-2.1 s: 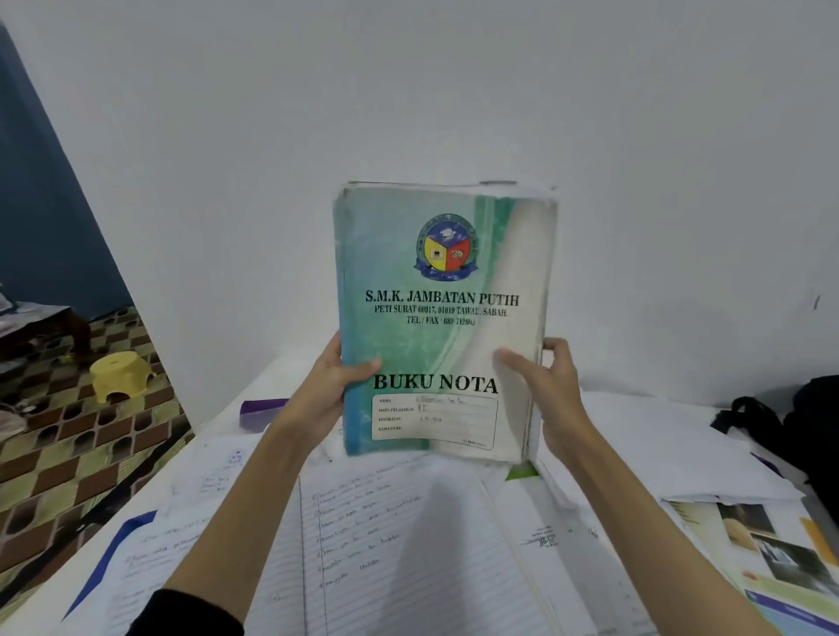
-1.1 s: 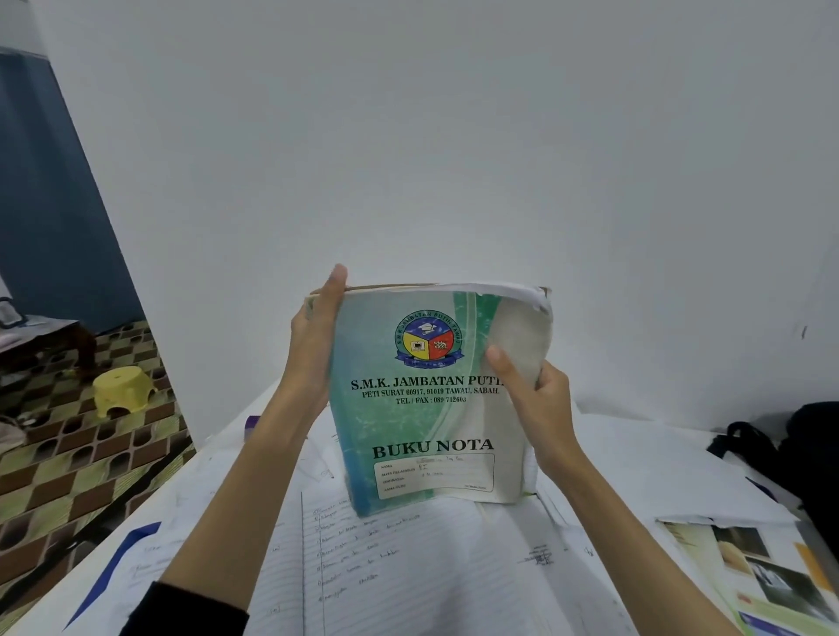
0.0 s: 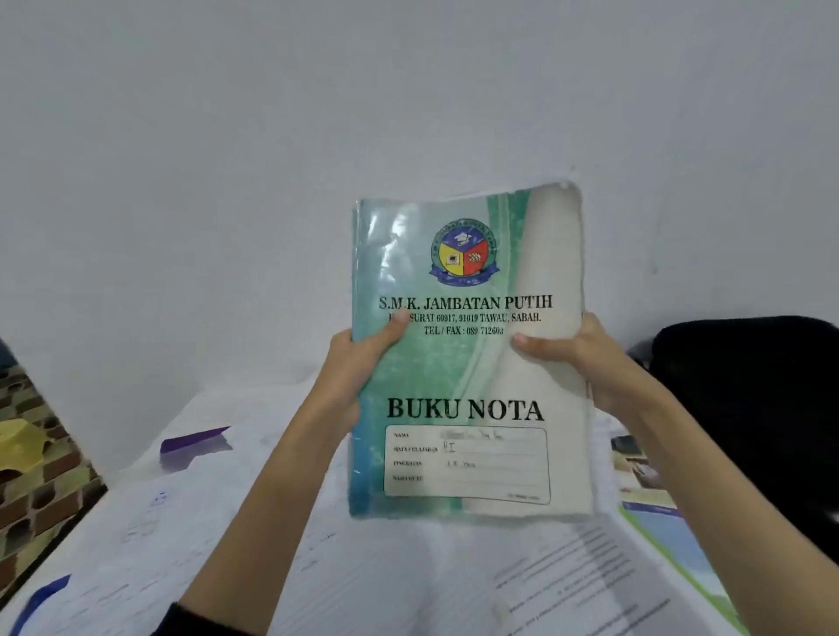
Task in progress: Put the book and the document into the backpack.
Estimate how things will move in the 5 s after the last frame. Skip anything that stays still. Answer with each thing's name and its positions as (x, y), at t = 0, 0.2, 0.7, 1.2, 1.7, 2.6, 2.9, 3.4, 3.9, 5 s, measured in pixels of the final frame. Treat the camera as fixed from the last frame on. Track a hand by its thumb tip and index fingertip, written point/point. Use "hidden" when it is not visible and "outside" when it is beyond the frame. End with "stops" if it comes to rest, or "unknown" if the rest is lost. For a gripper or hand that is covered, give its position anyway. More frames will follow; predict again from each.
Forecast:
green Buku Nota notebook stack: (468, 354) (619, 358) outside outside outside outside outside outside (823, 436) hidden
teal and cream Buku Nota notebook: (315, 570) (315, 570) hidden hidden hidden hidden hidden hidden hidden outside
black backpack: (754, 407) (754, 407) (754, 407) outside outside outside outside outside outside (735, 448)
left hand: (408, 312)/(405, 323) (512, 317)/(512, 320) outside (679, 383)/(685, 380) outside outside outside outside outside (365, 550)/(334, 521)
right hand: (508, 342)/(511, 321) (665, 355)/(660, 332) outside outside outside outside outside outside outside (471, 495)/(476, 492)

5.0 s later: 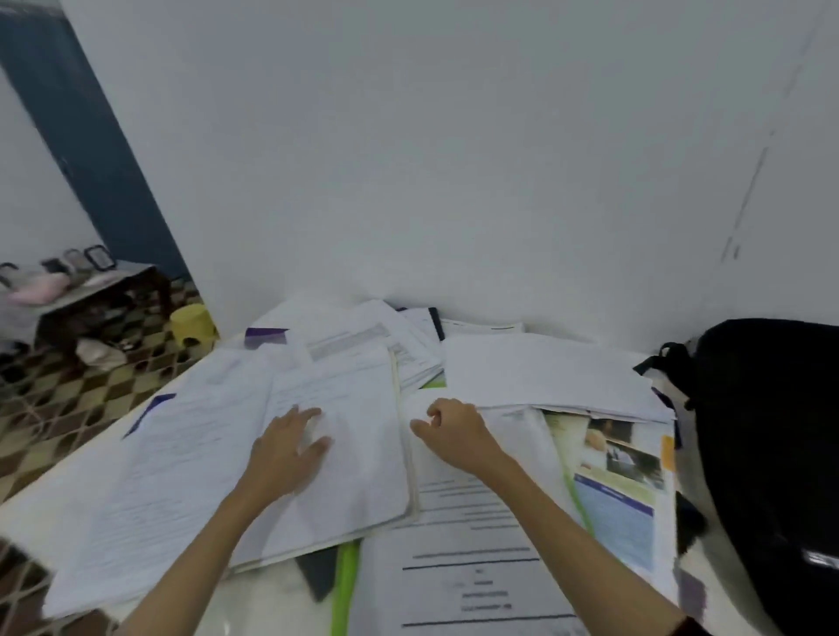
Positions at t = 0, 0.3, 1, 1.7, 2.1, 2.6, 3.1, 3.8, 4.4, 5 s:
teal and cream Buku Nota notebook: (256, 466) (244, 470) (311, 297) (402, 261) (421, 281) (434, 275) (389, 286) (386, 286) (407, 208) outside
left hand: (328, 433)/(318, 408) (296, 448)/(290, 413) (219, 308)/(192, 309) (304, 253)/(319, 261) (392, 267)/(430, 271) (404, 251)/(378, 233) (364, 295)/(369, 284) (361, 300)/(369, 300) (377, 243)/(373, 225) (688, 455)/(701, 447)
right hand: (416, 417)/(430, 420) (358, 400)/(378, 402) (398, 262)/(390, 248) (499, 198)/(498, 188) (442, 257)/(436, 271) (463, 279)/(457, 265) (407, 266)/(423, 270) (406, 294)/(420, 300) (463, 207)/(464, 224) outside

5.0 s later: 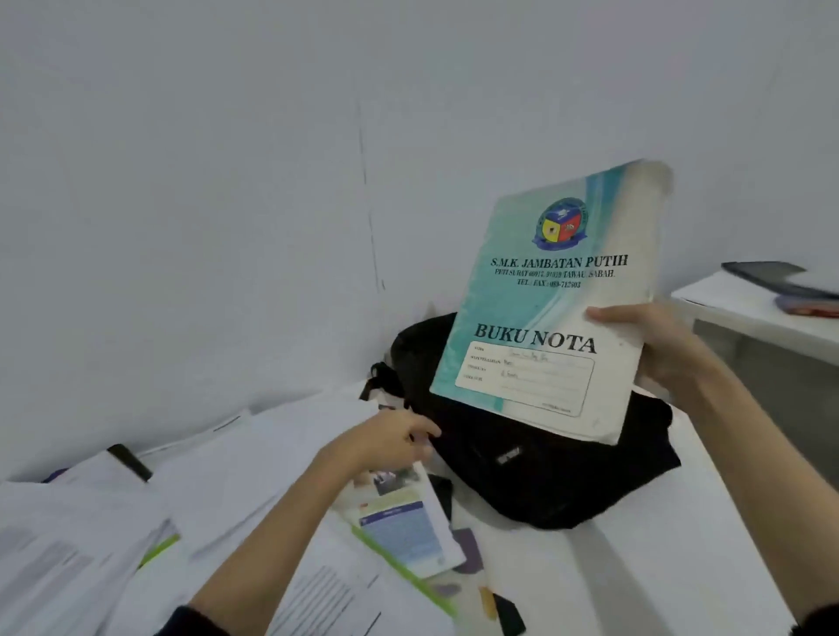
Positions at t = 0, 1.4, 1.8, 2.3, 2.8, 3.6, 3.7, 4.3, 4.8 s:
teal and cream Buku Nota notebook: (551, 302) (600, 380) (567, 394) (573, 391) (577, 389) (540, 377) (529, 376) (521, 380) (518, 382)
black backpack: (537, 439) (598, 373) (599, 377) (607, 375) (618, 371) (631, 352) (634, 349) (645, 338) (657, 327)
left hand: (436, 438)/(439, 428) (504, 249)/(503, 273) (511, 250)/(501, 272) (518, 253)/(505, 274) (516, 257)/(505, 278) (526, 214)/(521, 235) (535, 209)/(523, 226) (554, 216)/(537, 228) (552, 222)/(542, 230)
right hand: (585, 318)/(574, 292) (512, 409)/(515, 422) (628, 407)/(574, 396) (581, 446)/(555, 399) (589, 381)/(576, 350) (597, 374)/(600, 363) (578, 376)/(582, 366) (555, 375)/(552, 377) (542, 403)/(524, 385)

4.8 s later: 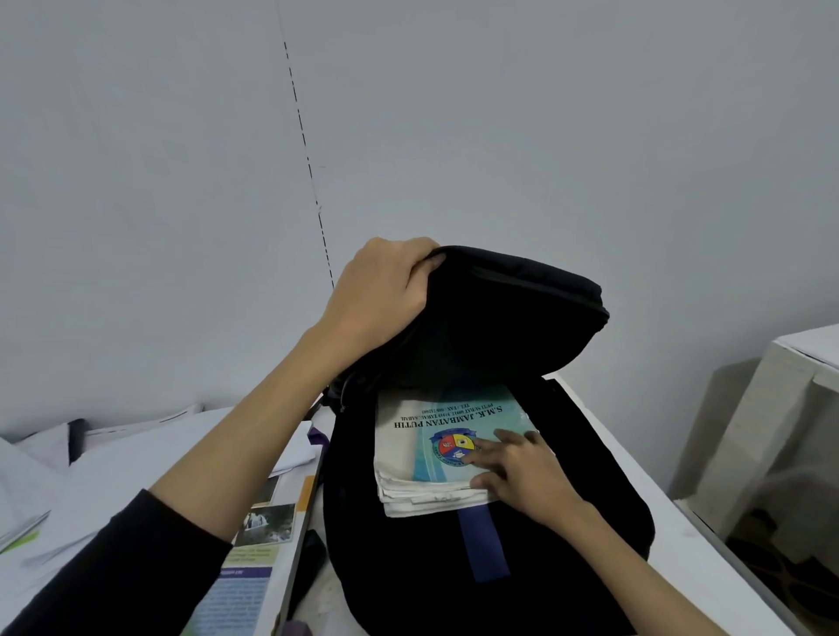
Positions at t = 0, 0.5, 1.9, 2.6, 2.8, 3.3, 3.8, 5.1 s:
black backpack: (475, 452) (462, 477) outside stops
handwritten lined sheets: (138, 466) (138, 466) (94, 480) outside outside outside outside (48, 592)
left hand: (435, 244)/(444, 252) (416, 271)/(421, 284) outside outside outside outside outside outside
right hand: (467, 474)/(457, 443) (510, 496)/(504, 473) (162, 468)/(144, 448) outside outside (46, 449)/(37, 439) (116, 582)/(156, 550) outside/(9, 425)

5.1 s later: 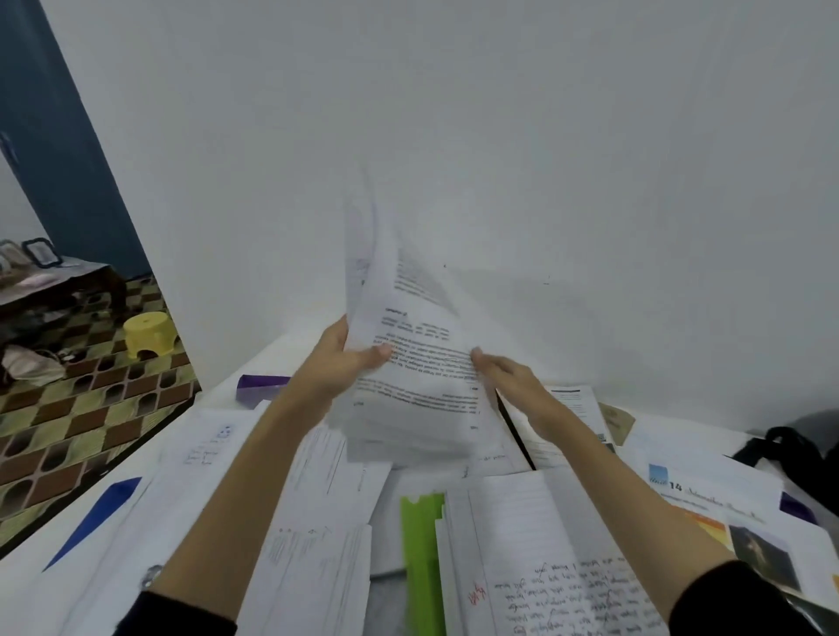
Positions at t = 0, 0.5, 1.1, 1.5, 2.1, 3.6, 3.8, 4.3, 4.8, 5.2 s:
printed text sheets: (409, 341) (475, 303) (485, 332) (519, 367) outside (548, 549) stops
stack of printed forms: (282, 518) (282, 518) (282, 518) (282, 518) (282, 518) (246, 541) (245, 481) (428, 285) (469, 336) (479, 338)
left hand: (391, 347)/(395, 319) (429, 318)/(426, 301) (451, 327)/(437, 326) (451, 335)/(437, 329) (473, 573)/(462, 578) (186, 510)/(171, 470) (181, 457)/(175, 406) (374, 311)/(359, 287) (440, 303)/(409, 283) (439, 306)/(417, 296)
right hand: (471, 344)/(476, 357) (529, 316)/(534, 302) (541, 346)/(547, 337) (639, 336)/(616, 315) (646, 533)/(664, 500) (313, 490)/(336, 459) (303, 451)/(344, 435) (480, 297)/(483, 282) (533, 320)/(536, 309) (531, 337)/(536, 321)

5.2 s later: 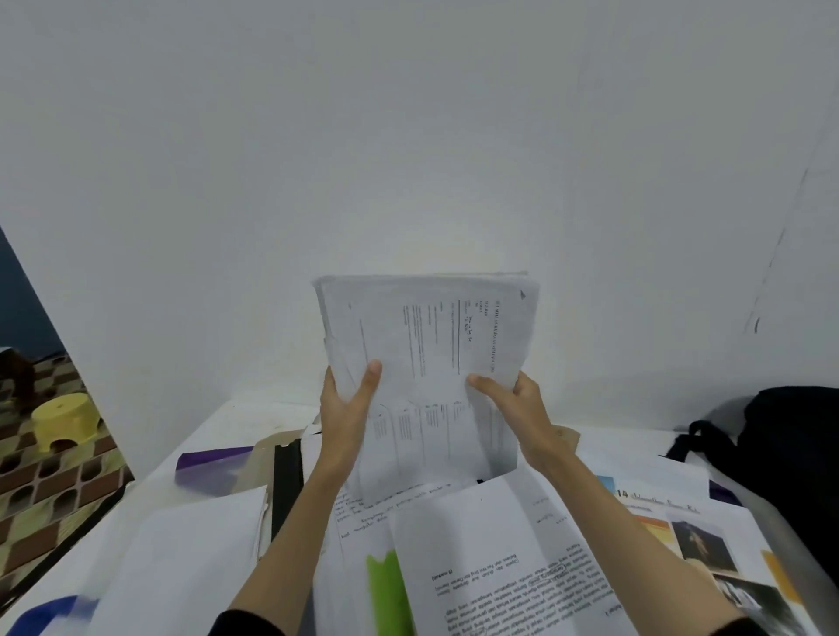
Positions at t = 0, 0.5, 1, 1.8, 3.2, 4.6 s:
stack of printed forms: (426, 380) (423, 371) (417, 320) outside (536, 458) (549, 459)
left hand: (381, 356)/(360, 348) (367, 368)/(348, 352) (361, 345)/(333, 325) outside/(407, 592) (498, 435)/(459, 388) (499, 389)/(454, 352)
right hand: (472, 373)/(475, 357) (473, 358)/(481, 342) (479, 332)/(481, 315) (612, 593)/(636, 578) (639, 440)/(634, 405) (644, 416)/(644, 399)

